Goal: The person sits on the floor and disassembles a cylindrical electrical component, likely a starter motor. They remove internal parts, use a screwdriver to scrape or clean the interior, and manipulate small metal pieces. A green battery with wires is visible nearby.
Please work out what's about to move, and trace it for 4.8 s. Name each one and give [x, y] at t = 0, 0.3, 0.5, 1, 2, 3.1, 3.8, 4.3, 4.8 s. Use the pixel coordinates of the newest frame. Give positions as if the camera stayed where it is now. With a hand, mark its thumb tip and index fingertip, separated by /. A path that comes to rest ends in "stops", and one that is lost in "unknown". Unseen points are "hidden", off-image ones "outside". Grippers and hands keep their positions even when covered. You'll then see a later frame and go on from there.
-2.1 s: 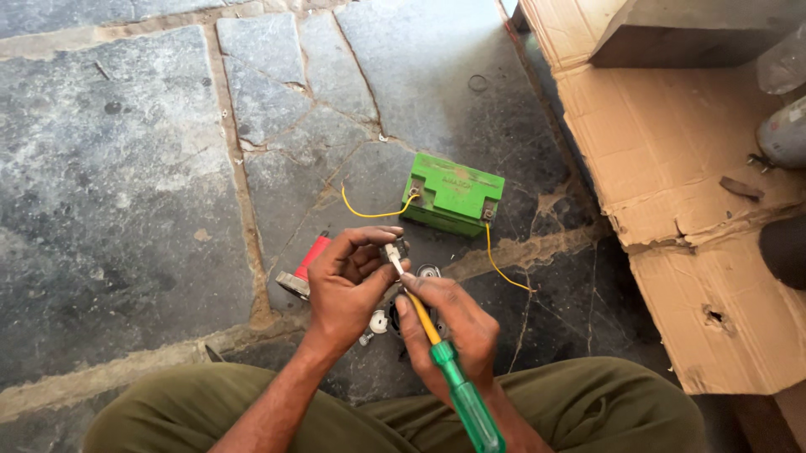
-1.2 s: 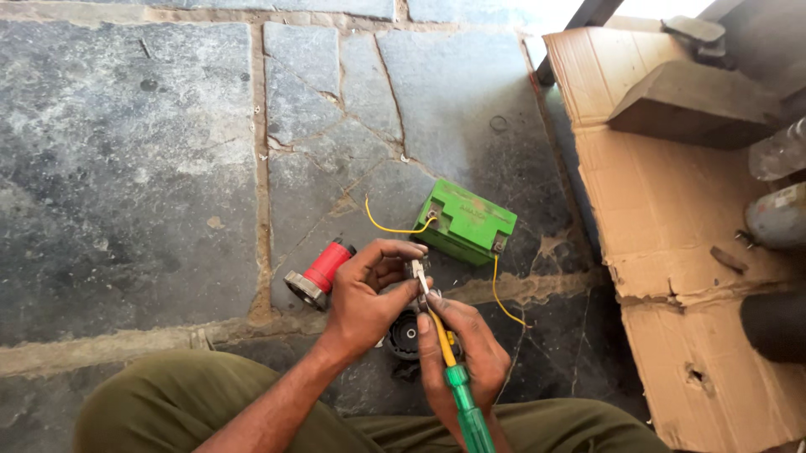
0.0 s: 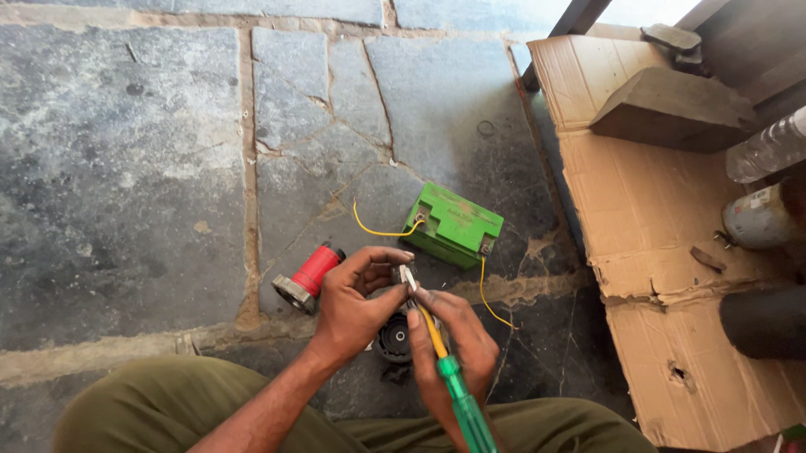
green-handled screwdriver with yellow shaft: [448, 367] [447, 372] [447, 368] [448, 364] [497, 354] [451, 366] [441, 375] stops
small metal motor part: [402, 274] [402, 275] [403, 273] [404, 273] [404, 256] [404, 257] [396, 263] stops
left hand: [405, 284]/[406, 257] [407, 286]/[405, 257] [406, 285]/[405, 258] [406, 286]/[406, 259] [407, 274]/[402, 238] [406, 274]/[400, 243] [405, 271]/[393, 250] [401, 271]/[398, 251] [403, 274]/[400, 254]
right hand: [416, 313]/[423, 293] [416, 312]/[423, 291] [415, 312]/[424, 291] [414, 310]/[423, 289] [486, 317]/[451, 290] [415, 309]/[425, 292] [411, 316]/[422, 296] [407, 318]/[416, 299] [406, 318]/[414, 298]

